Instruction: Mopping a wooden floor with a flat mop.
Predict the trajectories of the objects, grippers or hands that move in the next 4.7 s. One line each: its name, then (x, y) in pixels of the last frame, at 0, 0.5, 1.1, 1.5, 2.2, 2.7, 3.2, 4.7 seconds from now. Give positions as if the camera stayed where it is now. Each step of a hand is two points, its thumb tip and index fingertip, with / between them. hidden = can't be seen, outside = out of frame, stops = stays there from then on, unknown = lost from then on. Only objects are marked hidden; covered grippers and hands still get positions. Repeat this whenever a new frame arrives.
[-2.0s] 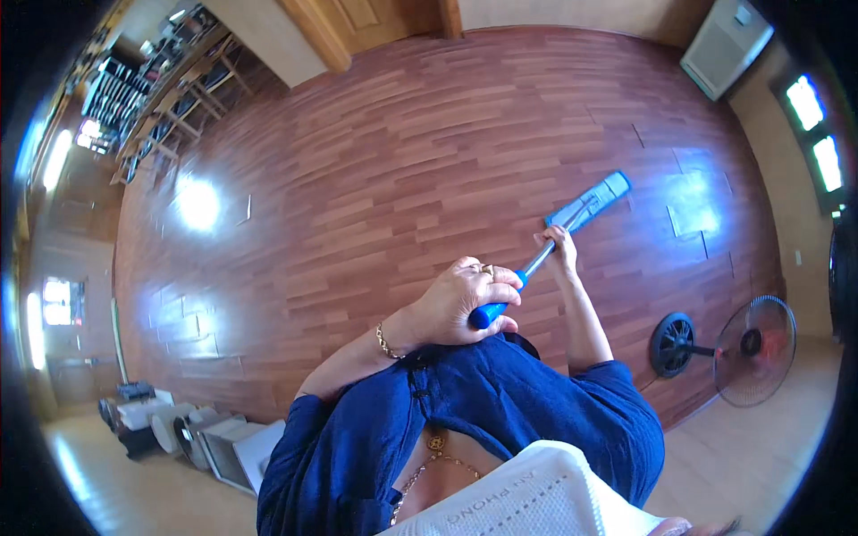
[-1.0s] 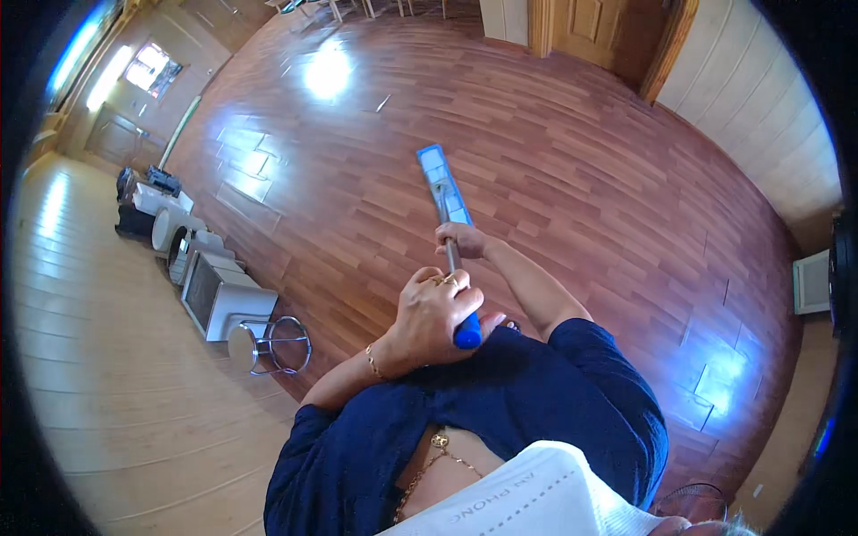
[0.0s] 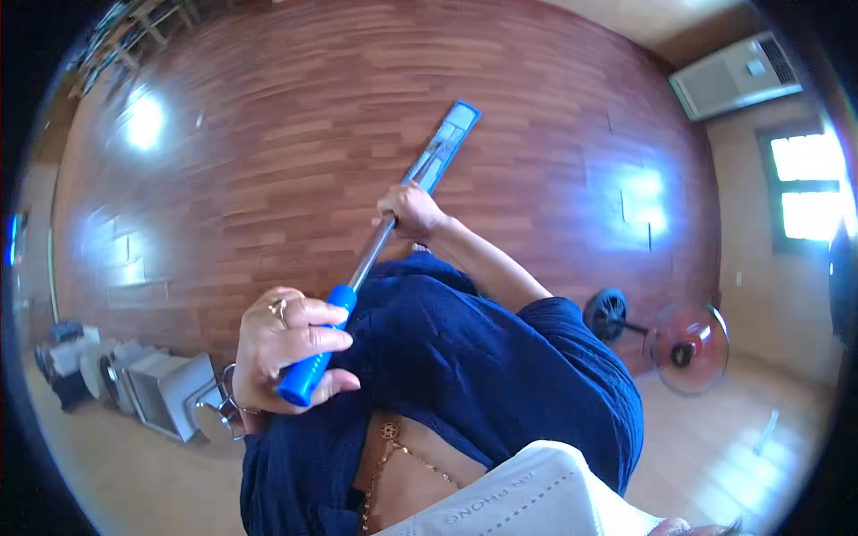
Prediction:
blue flat mop with metal pole: (437, 150) (556, 200) (543, 264) (471, 228) (284, 206) (283, 195) (253, 168) (323, 272)
left hand: (361, 384)/(349, 344) (429, 275)/(438, 252) (425, 302)/(435, 279) (400, 363)/(378, 344) (434, 279)/(419, 251) (416, 206)/(400, 199) (361, 189)/(353, 188) (449, 288)/(440, 285)
right hand: (380, 226)/(395, 220) (479, 213)/(487, 215) (487, 256)/(493, 253) (430, 235)/(448, 237) (491, 274)/(481, 228) (413, 307)/(440, 279) (361, 287)/(366, 272) (523, 422)/(528, 413)

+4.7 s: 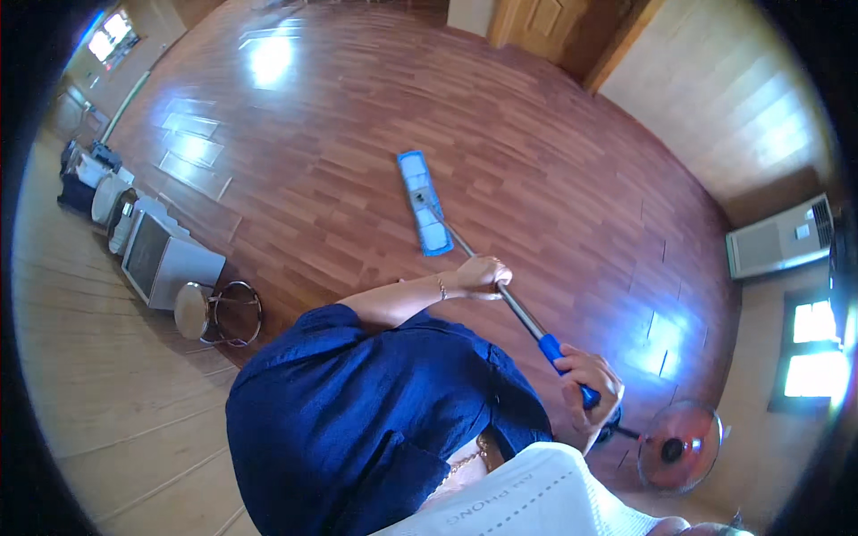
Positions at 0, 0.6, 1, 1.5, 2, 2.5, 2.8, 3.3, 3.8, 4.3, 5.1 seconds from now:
blue flat mop with metal pole: (424, 201) (484, 261) (393, 242) (290, 219) (242, 288) (259, 345) (273, 374) (295, 281) (369, 243) (401, 258) (495, 272)
left hand: (498, 292)/(493, 285) (523, 386)/(526, 372) (489, 354)/(486, 343) (402, 267)/(388, 268) (361, 293)/(348, 302) (373, 329)/(361, 329) (368, 336)/(360, 332) (377, 283)/(363, 285) (397, 271)/(394, 267) (209, 315)/(219, 246) (219, 276)/(220, 251)
right hand: (564, 378)/(567, 376) outside/(587, 524) outside/(578, 507) (414, 385)/(429, 367) (387, 397)/(382, 374) (439, 411)/(415, 364) (437, 361)/(410, 345) (427, 419)/(409, 394) (346, 428)/(332, 397) (293, 324)/(304, 298) (362, 264)/(372, 262)

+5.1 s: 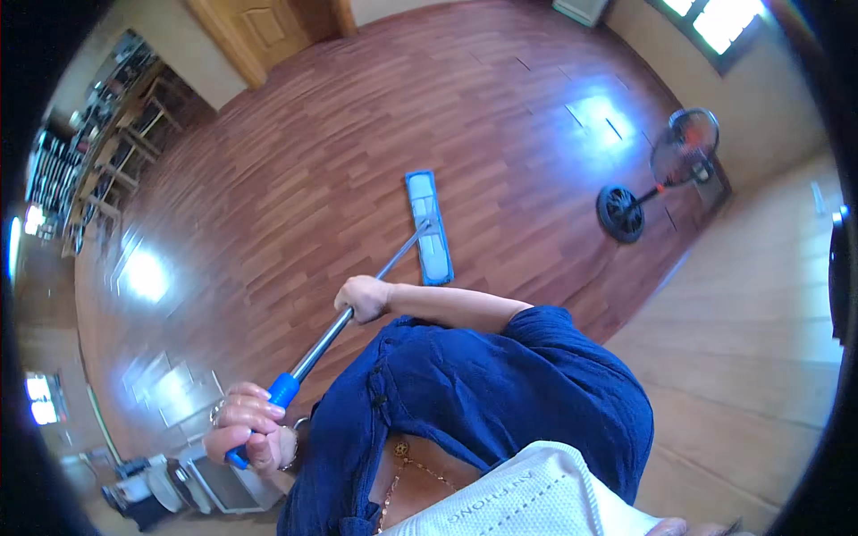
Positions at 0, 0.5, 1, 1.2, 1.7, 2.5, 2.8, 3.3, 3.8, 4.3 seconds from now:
blue flat mop with metal pole: (428, 225) (543, 228) (595, 268) (599, 268) (564, 186) (409, 176) (419, 137) (516, 119) (553, 121) (482, 97)
left hand: (261, 447)/(244, 432) (377, 331)/(370, 307) (482, 306)/(479, 291) (497, 309)/(483, 298) (522, 283)/(512, 274) (505, 322)/(458, 310) (457, 271)/(413, 251) (452, 180)/(439, 166) (472, 124)/(461, 116) (471, 121)/(466, 115)
right hand: (349, 324)/(354, 315) (445, 269)/(451, 265) (510, 273)/(518, 272) (515, 277)/(520, 276) (500, 226)/(504, 220) (386, 270)/(385, 263) (395, 228)/(386, 224) (472, 180)/(469, 172) (502, 164)/(495, 155) (464, 151)/(449, 146)

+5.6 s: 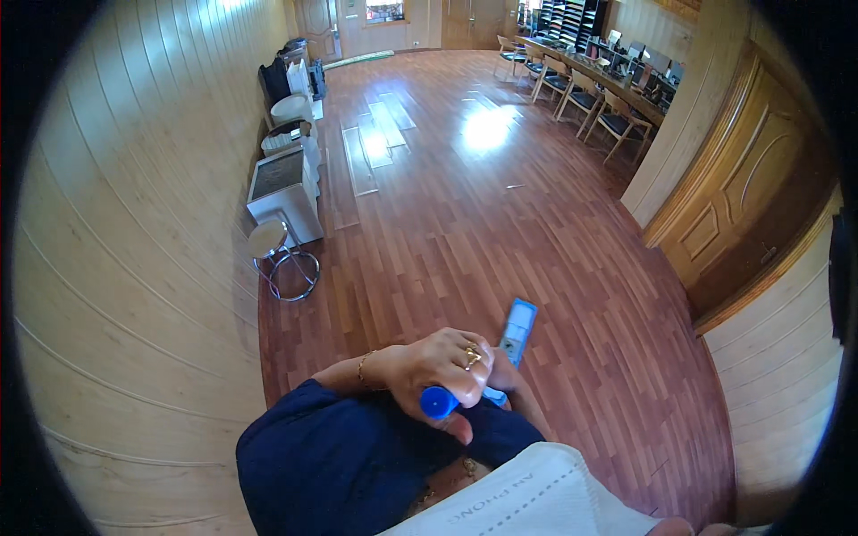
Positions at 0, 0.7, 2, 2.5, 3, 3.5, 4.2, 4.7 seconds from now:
blue flat mop with metal pole: (508, 348) (590, 449) (526, 345) (569, 330) (603, 343) (585, 335) (494, 302) (477, 311)
left hand: (465, 444)/(463, 406) (580, 443)/(584, 434) (559, 446)/(584, 425) (582, 417)/(581, 408) (562, 376)/(558, 367) (552, 378)/(545, 361) (484, 331)/(474, 327) (466, 321)/(455, 320)
right hand: (467, 370)/(465, 358) (572, 429)/(576, 424) (586, 398)/(591, 371) (646, 442)/(658, 434) (633, 397)/(637, 395) (625, 399)/(637, 401) (596, 352)/(594, 354) (532, 299)/(530, 296)

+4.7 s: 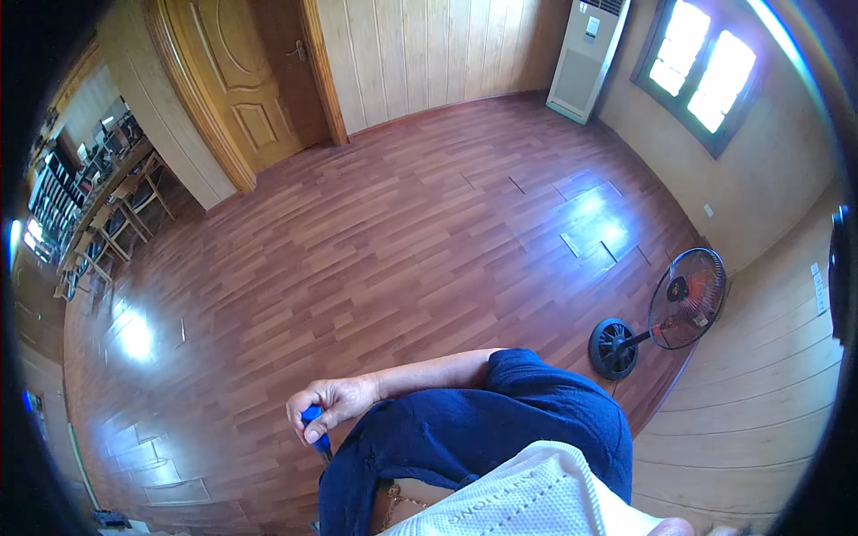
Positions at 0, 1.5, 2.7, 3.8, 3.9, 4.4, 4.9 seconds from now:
blue flat mop with metal pole: (322, 442) (338, 366) outside outside (337, 532) (281, 508) (298, 472)
left hand: (329, 428)/(329, 439) (398, 363)/(391, 364) (387, 471)/(385, 472) (371, 458)/(367, 462) (360, 452)/(357, 455) (325, 447)/(315, 452) (369, 393)/(364, 400)
right hand: (313, 443)/(308, 437) (520, 361)/(502, 357) (411, 432)/(398, 441) (438, 464)/(419, 472) (444, 471)/(433, 476) (386, 484)/(382, 487) (460, 416)/(446, 422)

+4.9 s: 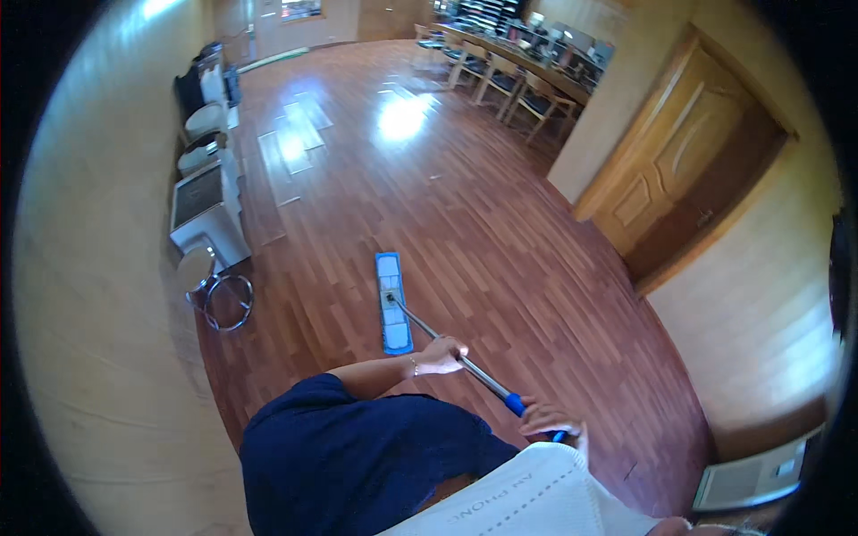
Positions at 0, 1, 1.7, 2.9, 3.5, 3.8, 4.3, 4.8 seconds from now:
blue flat mop with metal pole: (391, 299) (493, 353) (462, 274) (547, 339) (623, 442) (616, 484) (602, 495) (647, 440)
left hand: (464, 364)/(456, 360) (523, 445)/(524, 435) (457, 350)/(471, 314) (437, 341)/(442, 335) (571, 390)/(580, 376) (597, 397)/(604, 390) (615, 393)/(617, 392) (627, 393)/(639, 388)
right hand: (526, 445)/(525, 434) (561, 523)/(568, 498) (473, 322)/(472, 319) (455, 338)/(457, 336) (553, 402)/(554, 414) (560, 436)/(560, 445) (566, 444)/(560, 456) (587, 424)/(589, 430)

